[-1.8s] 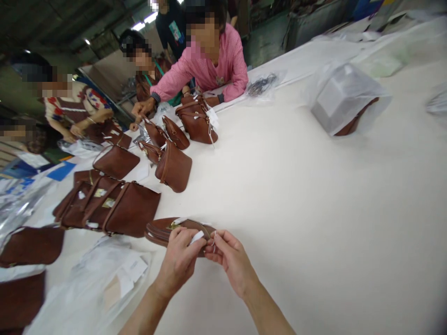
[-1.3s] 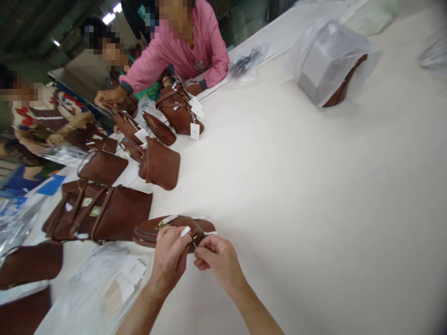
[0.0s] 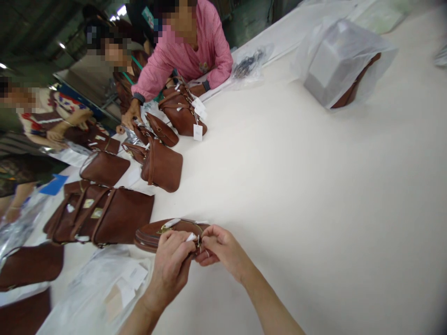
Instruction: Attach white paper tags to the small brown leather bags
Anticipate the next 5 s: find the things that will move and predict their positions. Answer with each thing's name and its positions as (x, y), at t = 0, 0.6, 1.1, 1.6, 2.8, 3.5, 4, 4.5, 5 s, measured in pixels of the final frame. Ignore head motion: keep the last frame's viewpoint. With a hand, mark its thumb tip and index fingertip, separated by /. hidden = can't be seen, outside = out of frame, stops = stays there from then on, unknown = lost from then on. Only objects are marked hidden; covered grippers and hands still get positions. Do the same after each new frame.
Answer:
white paper tag with string: hidden hidden (212, 247) (223, 255) (218, 244) (223, 239) (227, 236) stops
left hand: (192, 249)/(196, 255) (190, 249)/(194, 257) (202, 242)/(213, 234) (206, 249)/(209, 252) (207, 236)/(205, 241) (206, 235)/(203, 239) (216, 245)/(220, 253) stops
right hand: (200, 238)/(203, 241) (194, 239)/(200, 240) (210, 233)/(213, 239) (219, 245)/(222, 225) (221, 240)/(215, 232) (214, 246)/(206, 240) (226, 237)/(228, 236) (224, 239)/(225, 238) (224, 240)/(225, 241)

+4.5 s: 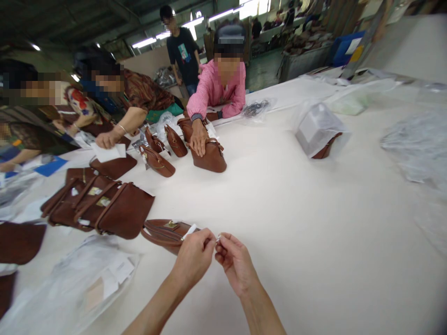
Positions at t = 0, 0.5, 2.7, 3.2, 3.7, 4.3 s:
small brown leather bag: (172, 236) (172, 236) (169, 217) (162, 207) stops
small brown leather bag: (209, 155) (209, 155) (204, 178) (209, 271) stops
white paper tag with string: (217, 242) (217, 241) (190, 215) stops
left hand: (212, 242)/(216, 250) (212, 242)/(213, 250) (153, 210)/(157, 202) (99, 332)/(110, 305) outside/(47, 322) outside
right hand: (221, 236)/(220, 238) (220, 238)/(220, 240) (211, 172)/(217, 173) unknown

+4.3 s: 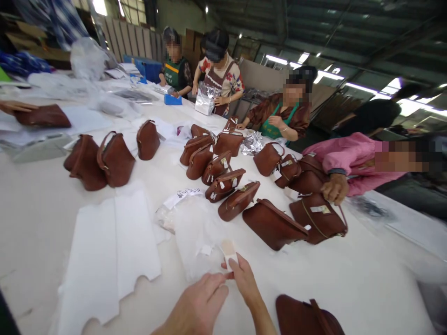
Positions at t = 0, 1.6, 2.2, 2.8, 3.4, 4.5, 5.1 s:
small brown leather bag: (307, 318) (307, 318) (307, 318) (307, 318) (304, 334) (299, 330) (301, 333)
white paper tag with string: (230, 255) outside outside outside outside outside outside
left hand: (212, 297)/(228, 284) outside outside outside outside outside outside
right hand: (229, 257)/(224, 256) outside outside outside outside outside outside

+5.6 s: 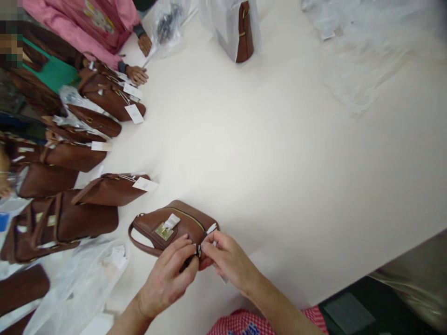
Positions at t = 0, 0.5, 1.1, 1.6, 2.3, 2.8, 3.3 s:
small brown leather bag: (177, 229) (174, 231) (169, 234) (170, 236) (171, 238) (167, 239) (166, 239)
white paper tag with string: (221, 274) (212, 269) (199, 263) (202, 268) (206, 275) (199, 274) (196, 275)
left hand: (191, 264)/(200, 263) (183, 269)/(195, 266) (191, 251)/(201, 262) unknown
right hand: (202, 244)/(204, 249) (196, 250)/(196, 257) (196, 248)/(198, 253) unknown

